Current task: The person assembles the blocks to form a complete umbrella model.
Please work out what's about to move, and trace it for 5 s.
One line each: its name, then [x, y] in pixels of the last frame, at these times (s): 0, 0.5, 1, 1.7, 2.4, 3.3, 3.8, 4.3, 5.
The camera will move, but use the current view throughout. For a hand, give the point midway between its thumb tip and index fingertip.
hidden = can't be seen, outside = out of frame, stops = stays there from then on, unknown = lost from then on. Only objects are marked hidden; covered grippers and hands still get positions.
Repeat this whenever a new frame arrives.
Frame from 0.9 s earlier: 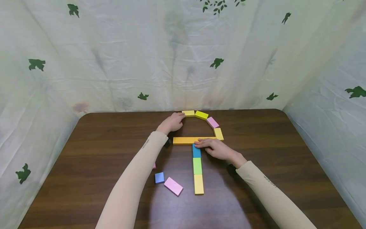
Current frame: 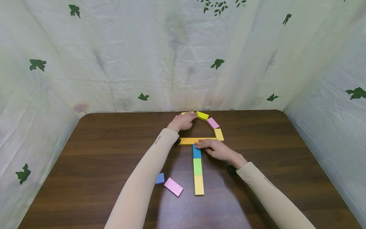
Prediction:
left hand: [190, 119] [190, 121] [183, 118] [180, 119] [175, 121] [166, 132] [165, 135] [164, 135] [158, 154]

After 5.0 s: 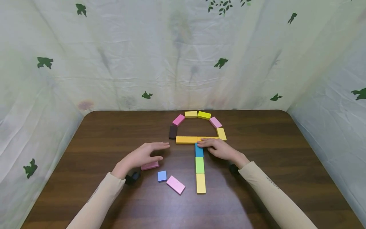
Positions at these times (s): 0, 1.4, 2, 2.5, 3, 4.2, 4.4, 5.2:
light pink rectangular block: [176, 185] [177, 186] [182, 194] [188, 202] [188, 202] [193, 205] stops
left hand: [161, 152] [172, 184] [177, 192] [183, 201] [185, 205] [192, 209] [192, 209] [190, 206]

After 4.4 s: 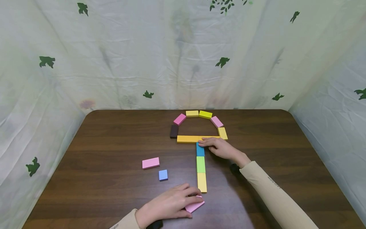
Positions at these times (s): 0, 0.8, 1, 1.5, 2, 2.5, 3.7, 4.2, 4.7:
pink rectangular block: [150, 163] [150, 163] [150, 163] [150, 163] [150, 163] hidden [151, 163] [163, 176] [171, 195]
left hand: [193, 208] [191, 205] [190, 205] [190, 205] [175, 185] [158, 171] [147, 163] [157, 175] [165, 193]

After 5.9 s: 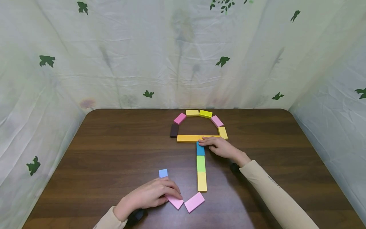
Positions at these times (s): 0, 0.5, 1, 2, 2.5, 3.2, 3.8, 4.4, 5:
small blue square block: [164, 174] [164, 174] [164, 174] [164, 174] [164, 174] [164, 174] [164, 174] [164, 176] [168, 185]
left hand: [170, 198] [172, 201] [184, 210] [175, 205] [175, 206] [170, 196] [160, 175] [160, 176] [164, 186]

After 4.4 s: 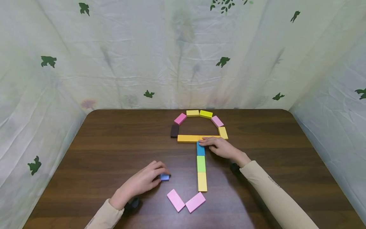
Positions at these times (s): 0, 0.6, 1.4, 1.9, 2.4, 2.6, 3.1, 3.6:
small blue square block: [165, 176] [168, 185] stops
left hand: [160, 176] [165, 186] [165, 188] [166, 188] [167, 188] [166, 188] [166, 185] [162, 166]

